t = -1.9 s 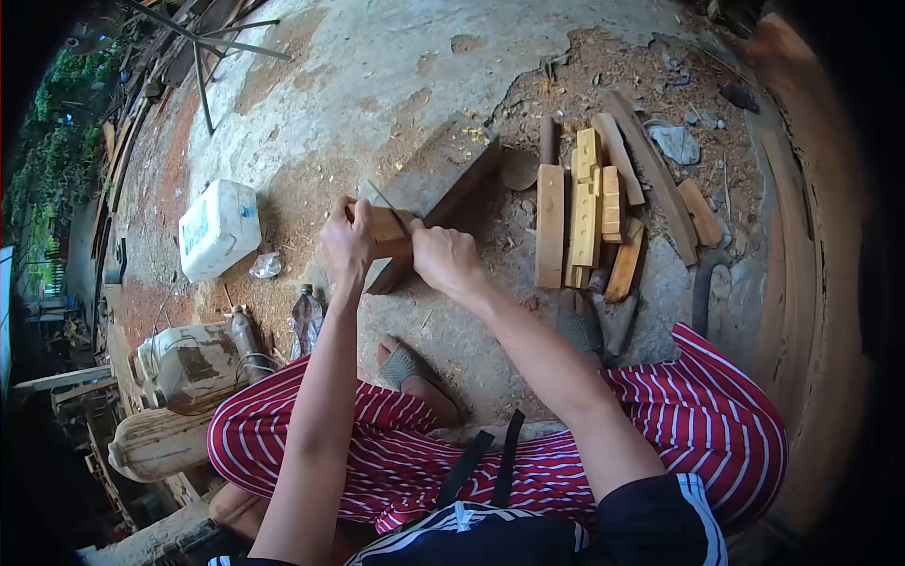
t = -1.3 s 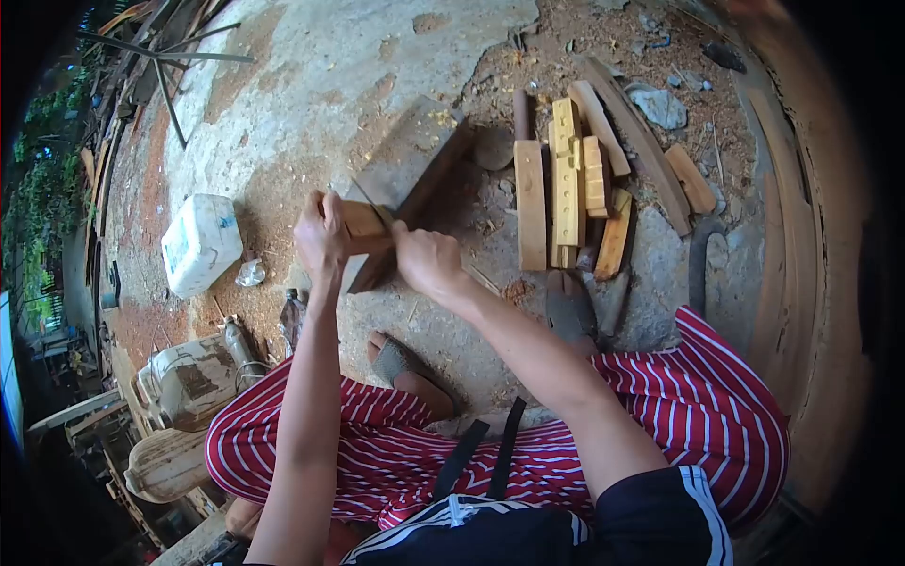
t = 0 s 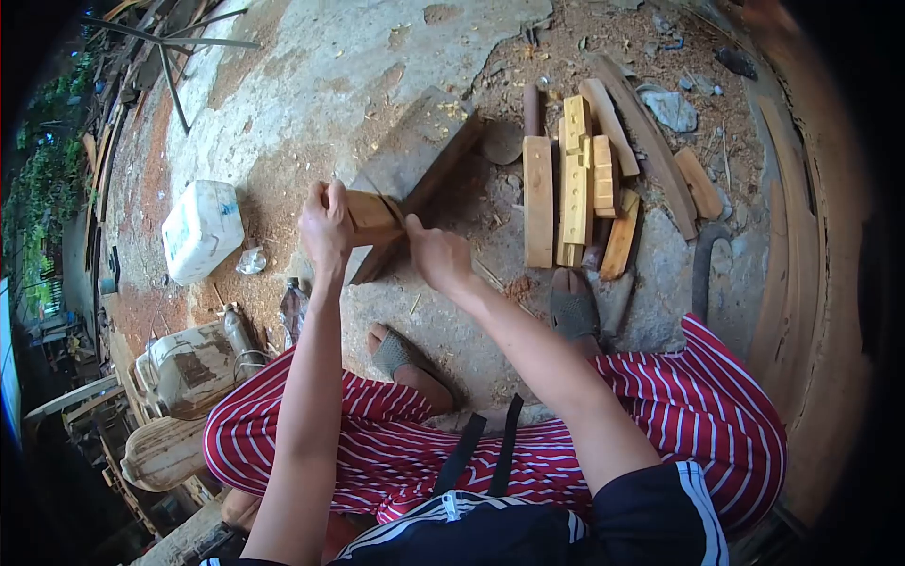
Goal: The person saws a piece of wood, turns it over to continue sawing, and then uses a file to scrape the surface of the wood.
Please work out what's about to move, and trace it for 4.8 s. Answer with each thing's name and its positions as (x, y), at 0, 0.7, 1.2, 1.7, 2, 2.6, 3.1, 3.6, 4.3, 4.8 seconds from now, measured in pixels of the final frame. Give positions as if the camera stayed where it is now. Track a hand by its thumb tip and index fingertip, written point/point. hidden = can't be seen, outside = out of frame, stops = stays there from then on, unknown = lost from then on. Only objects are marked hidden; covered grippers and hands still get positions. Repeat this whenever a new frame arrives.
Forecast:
small rectangular wood block: (368, 219) (368, 218) (370, 217) (354, 235) (367, 243) (361, 238) (354, 238) (356, 238) (366, 226) (364, 223)
metal file with dark handle: (399, 215) (371, 207) (396, 209) (361, 225) (382, 218) (352, 228) (377, 213) (384, 209) (367, 211) (395, 209)
left hand: (334, 183)/(334, 195) (337, 186)/(338, 198) (336, 182)/(336, 195) (312, 223)/(317, 225) (365, 233)/(352, 229) (334, 234)/(332, 233) (335, 227)/(329, 223) (324, 228)/(326, 228) (332, 202)/(333, 199) (321, 197)/(323, 195)
right hand: (417, 235)/(417, 229) (406, 235)/(404, 225) (421, 233)/(422, 232) (397, 254)/(399, 251) (412, 247)/(416, 242) (395, 259)/(397, 254) (404, 241)/(408, 237) (409, 231)/(411, 229) (405, 253)/(405, 245) (420, 243)/(422, 237)

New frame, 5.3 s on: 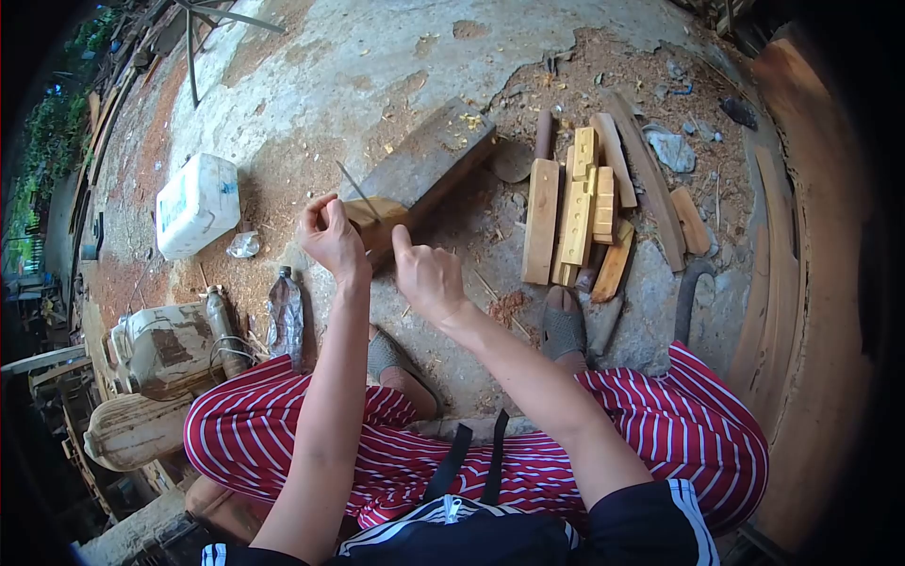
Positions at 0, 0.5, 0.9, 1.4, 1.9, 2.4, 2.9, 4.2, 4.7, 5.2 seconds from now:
small rectangular wood block: (371, 224) (361, 226) (351, 209) (364, 205) (360, 209) (376, 202) (386, 208) stops
metal file with dark handle: (371, 207) (411, 214) (360, 207) (394, 187) (404, 195) (410, 187) (403, 183) (407, 173) (384, 162) (408, 187)
left hand: (333, 201)/(334, 198) (337, 222)/(325, 204) (340, 210)/(323, 192) (364, 208)/(339, 190) (369, 224)/(332, 206) (370, 177)/(360, 185) (369, 188)/(360, 193) stops
right hand: (409, 255)/(409, 250) (425, 241)/(433, 243) (401, 241)/(404, 235) (410, 212)/(414, 211) (430, 226)/(432, 222) (426, 212)/(427, 208) (418, 205)/(422, 206) (421, 204)/(422, 203) (410, 192)/(415, 195) (422, 210)/(426, 210)

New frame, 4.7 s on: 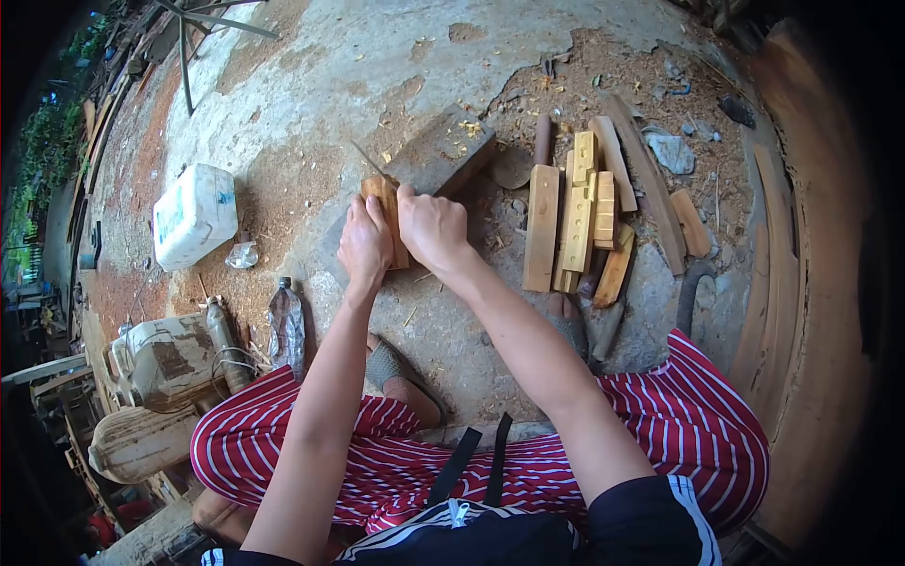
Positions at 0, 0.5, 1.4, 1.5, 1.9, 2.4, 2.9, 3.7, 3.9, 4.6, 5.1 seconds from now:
small rectangular wood block: (386, 219) (388, 221) (418, 241) (415, 246) (377, 275) (420, 241) (343, 233) (380, 209) (380, 211) (379, 212) (386, 215)
metal file with dark handle: (383, 174) (408, 198) (435, 232) (420, 236) (459, 187) (440, 210) (440, 208) (408, 201) (410, 207) (401, 199) (388, 204)
left hand: (373, 198)/(363, 204) (370, 198)/(363, 202) (431, 263)/(395, 224) (433, 260)/(397, 220) (377, 278)/(386, 220) (430, 264)/(402, 206) (404, 223)/(371, 151) (391, 228)/(371, 192) (391, 232)/(373, 197) (392, 230)/(368, 199) (370, 191)/(365, 203)
right hand: (410, 204)/(415, 206) (423, 221)/(426, 221) (443, 246)/(451, 244) (434, 255)/(441, 253) (458, 211)/(463, 215) (449, 235)/(457, 236) (450, 232)/(456, 235) (426, 229)/(430, 233) (423, 227)/(426, 232) (416, 221)/(423, 226) (405, 231)/(414, 233)

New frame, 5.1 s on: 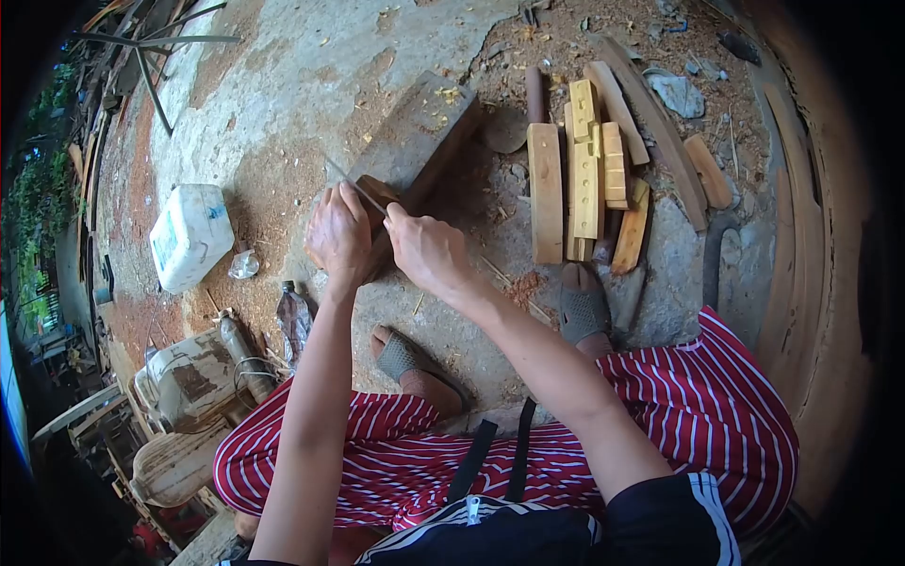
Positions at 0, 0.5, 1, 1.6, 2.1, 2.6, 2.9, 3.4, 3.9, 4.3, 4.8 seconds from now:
small rectangular wood block: (369, 207) (368, 202) (369, 201) (368, 202) (369, 203) (369, 204) (371, 202) (369, 204) (370, 204) (372, 204) (349, 234)
metal file with dark handle: (366, 197) (393, 192) stops
left hand: (346, 186)/(346, 198) (345, 186)/(346, 198) (347, 182)/(344, 192) (343, 185)/(345, 198) (344, 185)/(345, 195) (345, 185)/(345, 194) (346, 189)/(347, 199) (344, 188)/(345, 198) (346, 187)/(346, 196) (347, 181)/(343, 194) (368, 239)/(351, 197)
right hand: (389, 224)/(400, 223) (412, 219)/(414, 217) (411, 213)/(417, 215) (411, 212)/(414, 210) (411, 214)/(415, 214) (405, 210)/(409, 208) (413, 213)/(414, 210) (413, 214)/(417, 215) (412, 221)/(417, 220) (420, 218)/(423, 214) (422, 214)/(426, 214)

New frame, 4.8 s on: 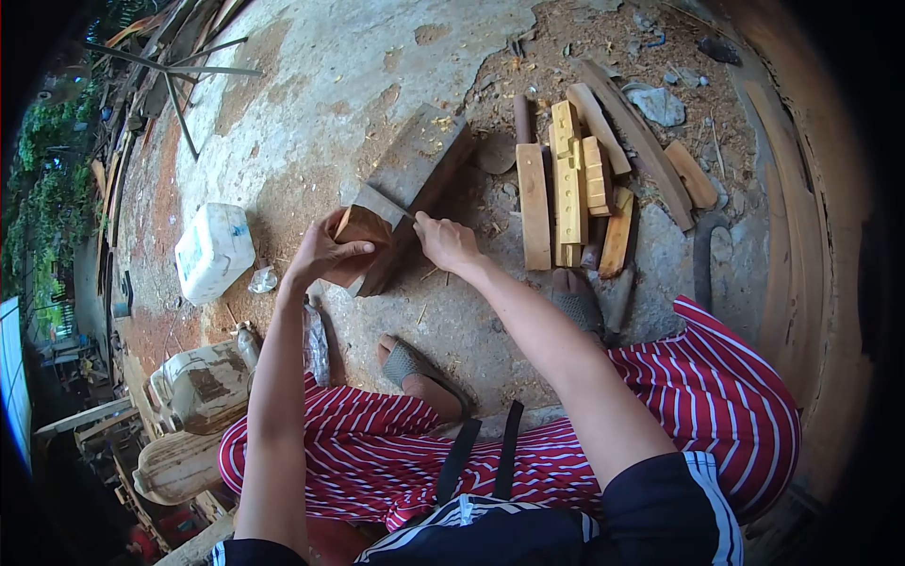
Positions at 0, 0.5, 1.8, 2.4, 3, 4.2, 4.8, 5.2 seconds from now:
small rectangular wood block: (356, 241) (366, 218) stops
left hand: (372, 243)/(359, 210) (397, 234)/(345, 192) (374, 238)/(352, 209) (372, 234)/(352, 205) (371, 235)/(350, 202) (381, 251)/(347, 208) stops
right hand: (421, 226)/(425, 227) (418, 228)/(425, 228) (397, 231)/(403, 234) (405, 226)/(411, 228) (413, 225)/(416, 224) (400, 230)/(410, 235) stops

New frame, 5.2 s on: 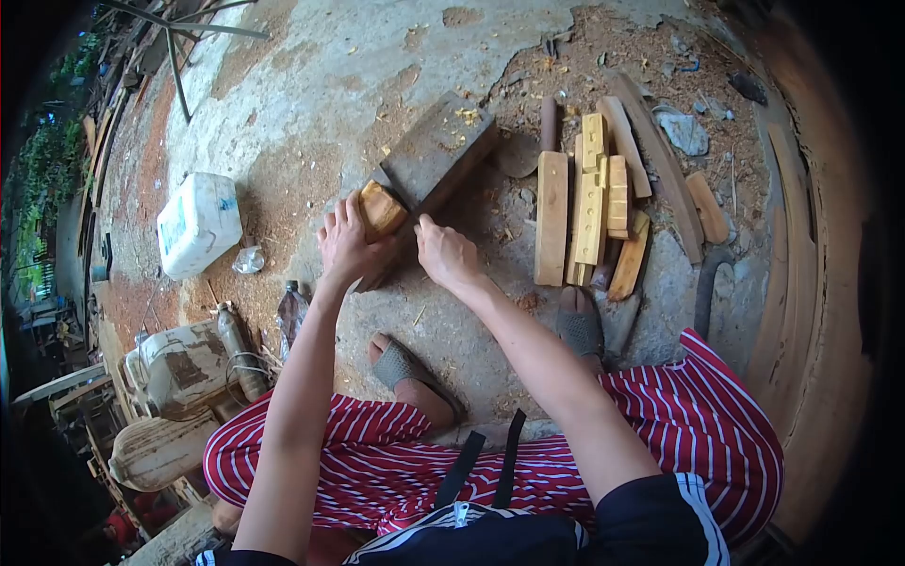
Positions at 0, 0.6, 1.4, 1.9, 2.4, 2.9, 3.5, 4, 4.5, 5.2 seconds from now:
small rectangular wood block: (378, 214) (362, 199) (373, 208) (372, 209) (372, 208) (372, 207) (360, 234) (374, 291) (382, 287) (396, 261)
metal file with dark handle: (406, 201) (419, 207) (405, 205) (402, 205) (398, 204) (396, 203) (439, 213) (444, 329) stops
left hand: (393, 242)/(356, 193) (371, 226)/(343, 179) (378, 231)/(359, 192) (377, 233)/(357, 194) (376, 231)/(358, 191) (376, 234)/(357, 194) (372, 262)/(353, 205) (360, 312)/(372, 250) (343, 270)/(354, 221) (346, 254)/(370, 233)
right hand: (417, 228)/(425, 231) (425, 231)/(434, 237) (411, 226)/(414, 229) (407, 228)/(413, 230) (408, 229)/(415, 233) (404, 226)/(410, 229) (449, 230)/(461, 230) (415, 239)/(427, 206) (397, 290)/(394, 255) (402, 296)/(413, 237)

